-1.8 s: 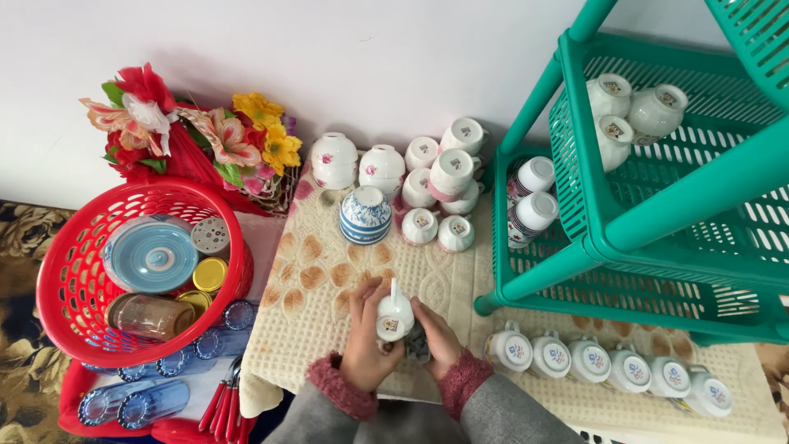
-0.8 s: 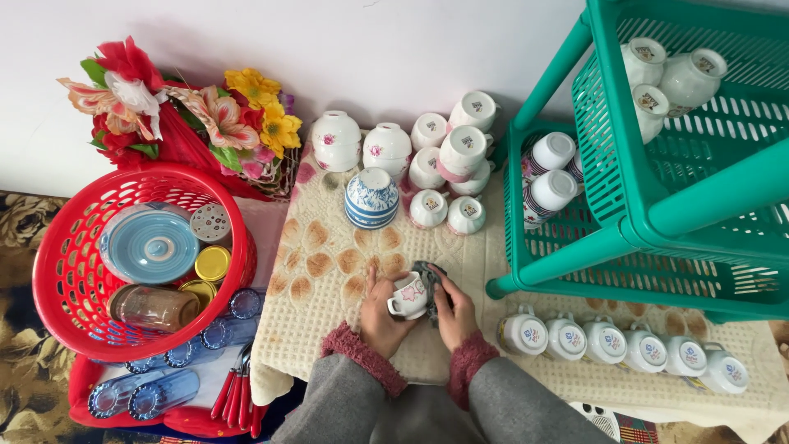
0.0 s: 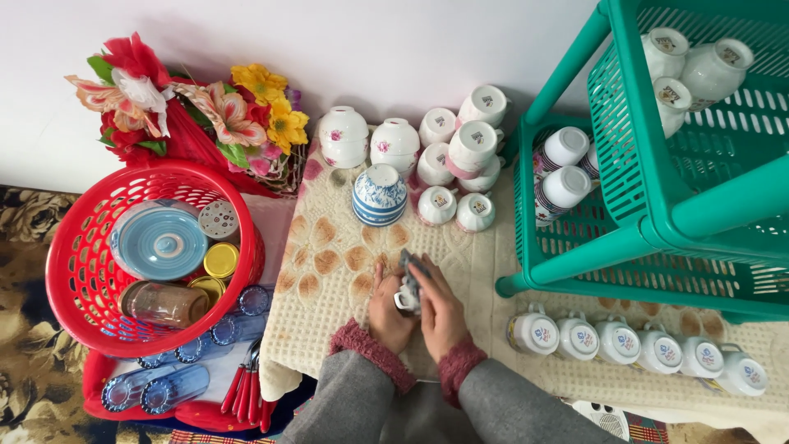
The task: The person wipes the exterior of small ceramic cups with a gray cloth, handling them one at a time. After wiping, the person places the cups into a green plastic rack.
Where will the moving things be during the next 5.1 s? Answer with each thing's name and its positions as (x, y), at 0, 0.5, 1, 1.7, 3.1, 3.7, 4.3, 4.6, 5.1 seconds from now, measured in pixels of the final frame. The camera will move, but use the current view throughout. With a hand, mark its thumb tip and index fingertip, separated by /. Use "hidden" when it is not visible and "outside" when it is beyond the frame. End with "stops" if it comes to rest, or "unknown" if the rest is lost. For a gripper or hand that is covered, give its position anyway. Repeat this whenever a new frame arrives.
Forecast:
white ceramic cup with pink floral pattern: (406, 298) (407, 295) (405, 294) (438, 309) (446, 341) (427, 328) (428, 327) (425, 328) (423, 319)
gray cloth: (413, 271) (412, 267) (405, 273) (458, 330) (454, 311) (457, 295) (443, 305) (447, 345) (439, 303)
left hand: (422, 299)/(411, 287) (424, 292)/(412, 287) (421, 289)/(412, 273) (456, 323)/(436, 306) (467, 383)/(446, 294) (444, 358)/(434, 301) (447, 343)/(439, 324) (438, 345)/(432, 320) (432, 316)/(431, 318)
right hand: (426, 289)/(407, 264) (424, 284)/(406, 258) (418, 287)/(400, 263) (454, 266)/(422, 273) (446, 315)/(441, 302) (474, 324)/(444, 292) (442, 314)/(448, 305) (437, 319)/(440, 328) (430, 301)/(439, 297)

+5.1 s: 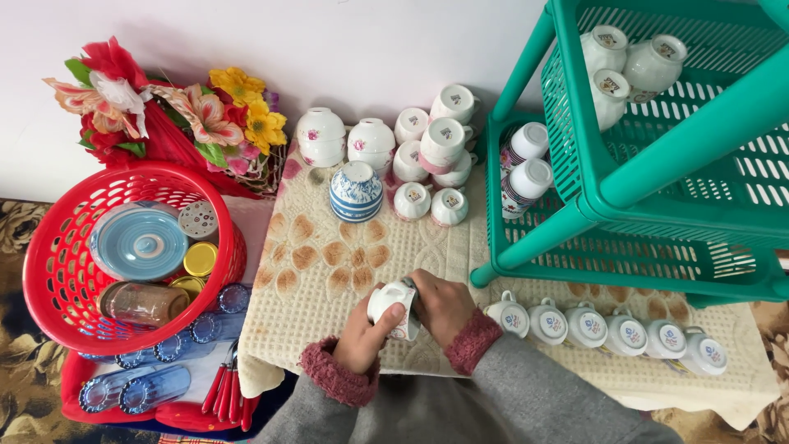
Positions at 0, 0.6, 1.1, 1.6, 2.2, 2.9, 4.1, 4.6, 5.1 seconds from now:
white ceramic cup with pink floral pattern: (394, 308) (404, 319) (395, 332) (391, 322) (399, 324) (382, 350) (396, 330) (390, 350) (379, 322)
gray cloth: (412, 294) (432, 354) (401, 303) (406, 309) (417, 360) (384, 327) (414, 366) (402, 332) (408, 307)
left hand: (402, 304)/(403, 308) (402, 350)/(406, 291) (389, 301)/(388, 315) (379, 301)/(389, 305) (395, 318)/(391, 298) (378, 311)/(388, 320) (392, 327)/(392, 304) (394, 308)/(396, 316) (350, 293)/(376, 286)
right hand: (403, 292)/(411, 289) (415, 307)/(416, 314) (396, 305)/(399, 296) (398, 307)/(399, 296) (400, 317)/(396, 326) (394, 332)/(382, 300) (409, 326)/(412, 314) (403, 315)/(406, 320) (424, 337)/(420, 299)

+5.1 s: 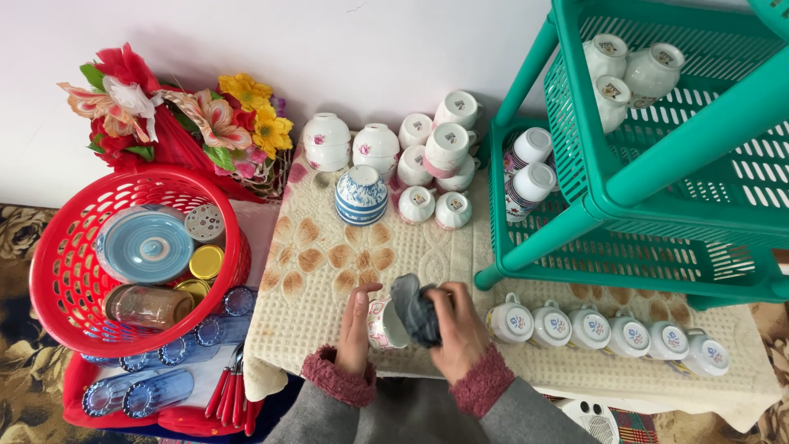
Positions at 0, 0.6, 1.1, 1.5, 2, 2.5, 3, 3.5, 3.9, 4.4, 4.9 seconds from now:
white ceramic cup with pink floral pattern: (387, 324) (390, 335) (377, 326) (383, 331) (394, 330) (391, 333) (414, 320) (387, 332) (417, 325) (398, 327) (404, 328)
gray cloth: (415, 310) (411, 356) (381, 321) (393, 322) (408, 357) (404, 319) (438, 314) (402, 333) (448, 322) (423, 332) (429, 338)
left hand: (359, 295)/(383, 289) (371, 297)/(400, 304) (356, 293)/(386, 300) (365, 294)/(389, 308) (385, 297)/(400, 306) (377, 290)/(399, 311) (424, 339)/(408, 287) (374, 295)/(390, 335) (433, 337)/(414, 290) (379, 305)/(403, 308) (386, 311)/(408, 310)
right hand: (431, 340)/(427, 301) (443, 354)/(409, 329) (409, 365)/(377, 322) (399, 373)/(383, 343) (380, 361)/(386, 344) (379, 360)/(384, 347) (422, 305)/(411, 318) (381, 355)/(382, 329) (437, 302)/(417, 311) (400, 337)/(401, 321) (416, 351)/(390, 331)

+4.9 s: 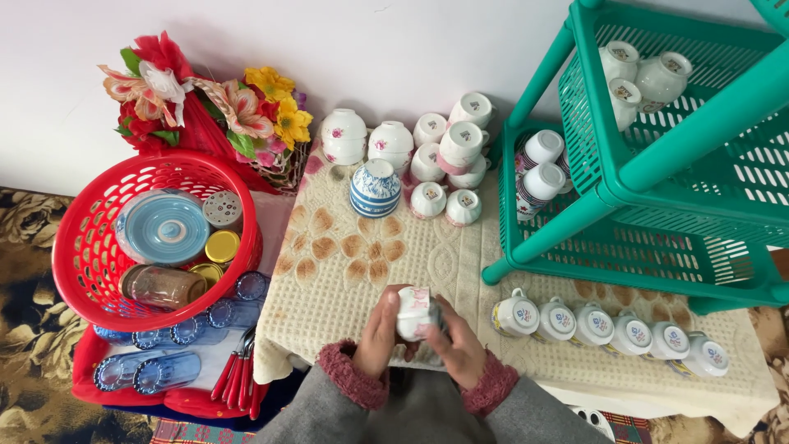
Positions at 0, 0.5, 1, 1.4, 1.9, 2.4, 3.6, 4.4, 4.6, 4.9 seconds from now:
white ceramic cup with pink floral pattern: (415, 313) (438, 323) (402, 315) (397, 309) (407, 318) (411, 323) (400, 320) (389, 312) (430, 321) (419, 318)
gray cloth: (440, 322) (465, 309) (418, 309) (410, 301) (423, 319) (430, 333) (415, 306) (407, 308) (438, 290) (445, 317)
left hand: (397, 296)/(418, 298) (448, 358)/(435, 290) (380, 288)/(410, 313) (372, 283)/(415, 301) (388, 291)/(410, 311) (396, 298)/(416, 295) (402, 305)/(414, 310) (394, 292)/(406, 300) (410, 302)/(422, 317) (406, 297)/(418, 309)
right hand: (429, 331)/(401, 316) (446, 297)/(436, 303) (407, 346)/(409, 328) (397, 356)/(401, 319) (400, 347)/(401, 316) (412, 341)/(400, 317) (425, 302)/(410, 274) (419, 309)/(406, 273) (446, 295)/(433, 277) (444, 318)/(437, 310)

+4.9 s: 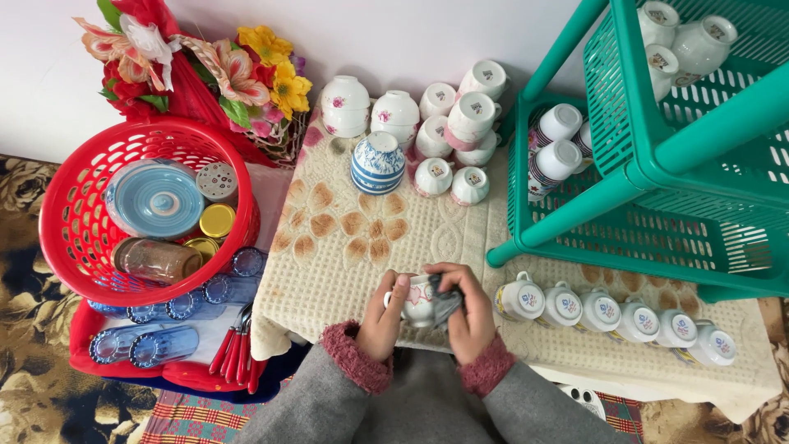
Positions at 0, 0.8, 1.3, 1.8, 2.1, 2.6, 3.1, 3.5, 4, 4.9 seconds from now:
white ceramic cup with pink floral pattern: (418, 300) (398, 306) (420, 320) (412, 310) (393, 304) (418, 293) (390, 305) (422, 300) (399, 297) (420, 296)
gray cloth: (445, 300) (409, 310) (445, 317) (435, 307) (405, 317) (450, 286) (406, 315) (448, 283) (419, 303) (441, 315)
left hand: (404, 278)/(416, 291) (405, 284)/(415, 266) (407, 282)/(415, 291) (426, 299)/(425, 276) (377, 266)/(396, 268) (439, 321)/(403, 259) (364, 275)/(394, 286) (429, 320)/(412, 271) (379, 272)/(408, 281) (403, 285)/(419, 280)
right hand: (444, 300)/(436, 292) (407, 304)/(395, 270) (452, 287)/(430, 305) (426, 290)/(451, 305) (391, 338)/(392, 313) (435, 272)/(434, 300) (389, 336)/(381, 302) (427, 268)/(423, 278) (408, 309)/(396, 297) (407, 319)/(406, 300)

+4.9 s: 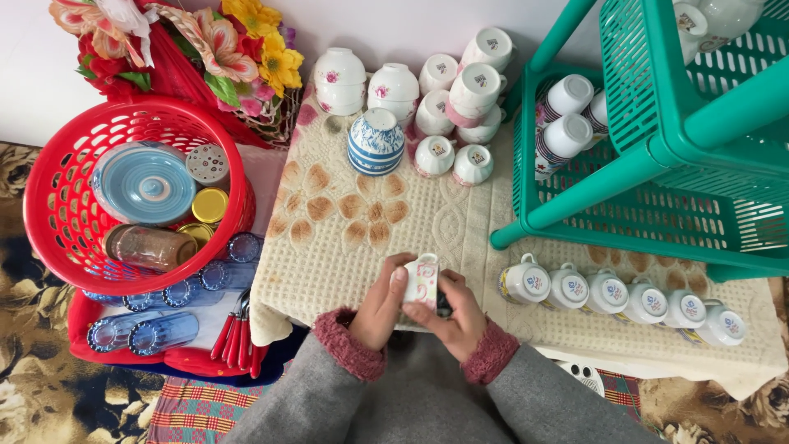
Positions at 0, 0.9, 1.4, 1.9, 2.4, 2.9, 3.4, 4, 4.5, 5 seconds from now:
white ceramic cup with pink floral pattern: (420, 284) (409, 296) (429, 286) (423, 287) (433, 293) (423, 295) (439, 313) (461, 314) (452, 301) (463, 313)
gray cloth: (443, 302) (431, 304) (459, 300) (447, 308) (473, 300) (455, 311) (474, 309) (499, 301) (505, 323) (502, 285)
left hand: (403, 272)/(419, 267) (399, 261)/(419, 278) (449, 321)/(431, 252) (409, 263)/(422, 281) (451, 328)/(434, 260) (412, 291)/(418, 268) (441, 335)/(434, 282) (463, 353)/(458, 281) (481, 316)/(445, 301) (483, 326)/(448, 318)
right hand: (408, 307)/(406, 287) (395, 313)/(416, 310) (446, 270)/(418, 270) (421, 302)/(416, 292) (465, 275)/(448, 296) (412, 311)/(420, 307) (477, 289)/(458, 300) (462, 313)/(461, 311) (486, 320)/(471, 280) (520, 257)/(477, 255)

